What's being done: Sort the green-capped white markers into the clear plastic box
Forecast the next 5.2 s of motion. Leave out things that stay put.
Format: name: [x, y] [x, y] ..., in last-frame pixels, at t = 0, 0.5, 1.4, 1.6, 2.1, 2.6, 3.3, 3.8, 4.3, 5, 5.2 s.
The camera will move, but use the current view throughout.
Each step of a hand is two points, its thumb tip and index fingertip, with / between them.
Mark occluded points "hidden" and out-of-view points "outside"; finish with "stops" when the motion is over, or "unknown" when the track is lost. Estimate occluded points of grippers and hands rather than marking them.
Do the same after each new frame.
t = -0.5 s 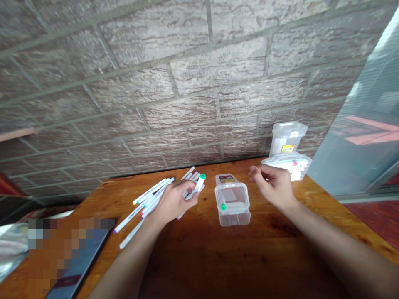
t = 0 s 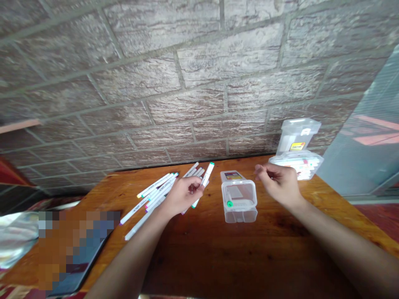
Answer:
white marker with green caps: [203, 184] [204, 188] [222, 168] [233, 172] [236, 179] [225, 194] [240, 201] [255, 193] [231, 185] [227, 184] [231, 184]
left hand: [201, 188]/[199, 194] [203, 191]/[199, 197] [229, 167]/[227, 174] [244, 170]/[238, 173] [210, 178]/[212, 174] [221, 191]/[220, 186] [224, 199]/[222, 189] [229, 209]/[234, 198] [213, 186]/[215, 182] [207, 183]/[212, 180] [209, 186]/[213, 180]
right hand: [253, 166]/[262, 181] [251, 167]/[262, 182] [253, 202]/[257, 175] [253, 192]/[253, 178] [257, 181]/[252, 175] [247, 204]/[243, 202] [243, 207]/[245, 214] [246, 204]/[243, 196] [251, 182]/[246, 177] stops

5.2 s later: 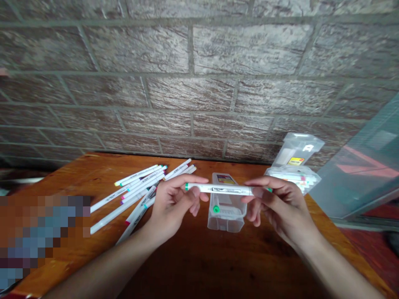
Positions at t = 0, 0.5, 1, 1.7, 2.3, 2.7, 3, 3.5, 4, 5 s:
left hand: [201, 188]/[206, 182] [210, 192]/[208, 189] [209, 190]/[208, 190] [211, 192]/[209, 188] [204, 185]/[208, 183] [210, 190]/[210, 184] [209, 188]/[209, 183] [205, 186]/[207, 179] stops
right hand: [253, 190]/[246, 185] [245, 193]/[245, 188] [245, 194]/[245, 189] [245, 194]/[245, 188] [249, 189]/[247, 189] [249, 187]/[246, 185] [245, 193]/[244, 185] [249, 191]/[245, 182] stops

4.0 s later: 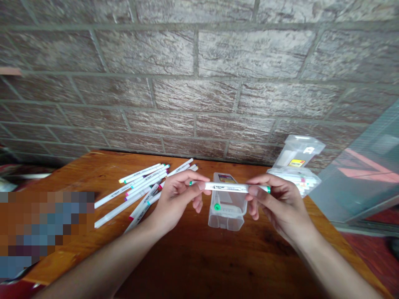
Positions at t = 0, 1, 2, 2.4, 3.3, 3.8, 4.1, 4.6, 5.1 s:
white marker with green caps: [229, 188] [230, 185] [230, 183] [229, 181] [227, 178] [228, 179] [229, 184] stops
left hand: [208, 183]/[209, 182] [209, 184]/[209, 180] [206, 181]/[209, 177] [201, 177]/[207, 173] [195, 173]/[205, 169] [201, 177]/[206, 172] [211, 184]/[206, 180] [211, 185]/[210, 180] [203, 177]/[209, 173]
right hand: [248, 189]/[248, 185] [250, 188]/[250, 181] [252, 183]/[250, 179] [257, 178]/[251, 177] [265, 175]/[253, 171] [255, 181]/[250, 175] [248, 187]/[250, 180] [249, 187]/[251, 183] [257, 180]/[252, 178]

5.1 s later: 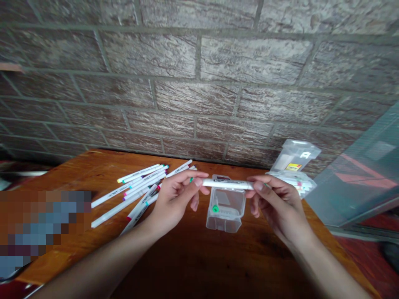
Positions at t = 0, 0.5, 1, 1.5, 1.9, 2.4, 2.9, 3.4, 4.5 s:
left hand: [203, 179]/[208, 175] [198, 175]/[208, 173] [196, 174]/[208, 174] [198, 176]/[207, 174] [208, 182]/[209, 179] [214, 189]/[209, 186] [209, 185]/[210, 182] [211, 186]/[209, 184] [205, 182]/[210, 179]
right hand: [255, 183]/[250, 181] [258, 180]/[248, 178] [262, 179]/[250, 176] [262, 177]/[251, 178] [251, 185]/[249, 181] [243, 190]/[247, 188] [247, 187]/[243, 186] stops

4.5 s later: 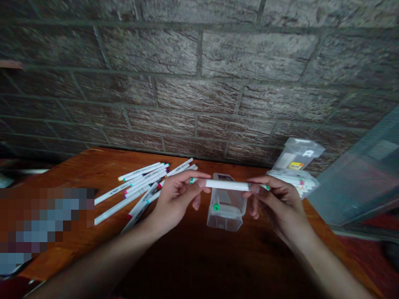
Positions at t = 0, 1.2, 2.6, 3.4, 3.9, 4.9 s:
left hand: [206, 180]/[211, 177] [199, 175]/[208, 176] [198, 174]/[209, 175] [210, 184]/[212, 179] [213, 188]/[212, 183] [213, 186]/[213, 182]
right hand: [251, 186]/[248, 183] [258, 182]/[249, 177] [261, 182]/[251, 178] [250, 186]/[247, 179] stops

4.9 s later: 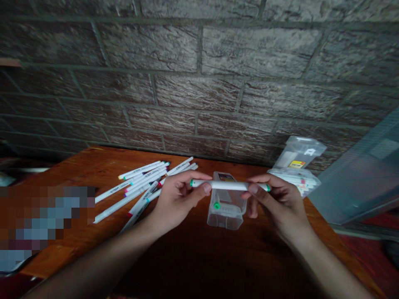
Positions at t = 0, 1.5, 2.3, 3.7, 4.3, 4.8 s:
left hand: [214, 185]/[214, 181] [200, 172]/[210, 173] [198, 173]/[209, 171] [212, 183]/[211, 178] [215, 186]/[212, 182] [208, 178]/[210, 177]
right hand: [249, 185]/[248, 182] [259, 178]/[249, 174] [263, 179]/[250, 175] [246, 187]/[244, 186] [246, 188]/[244, 182] [251, 183]/[246, 178]

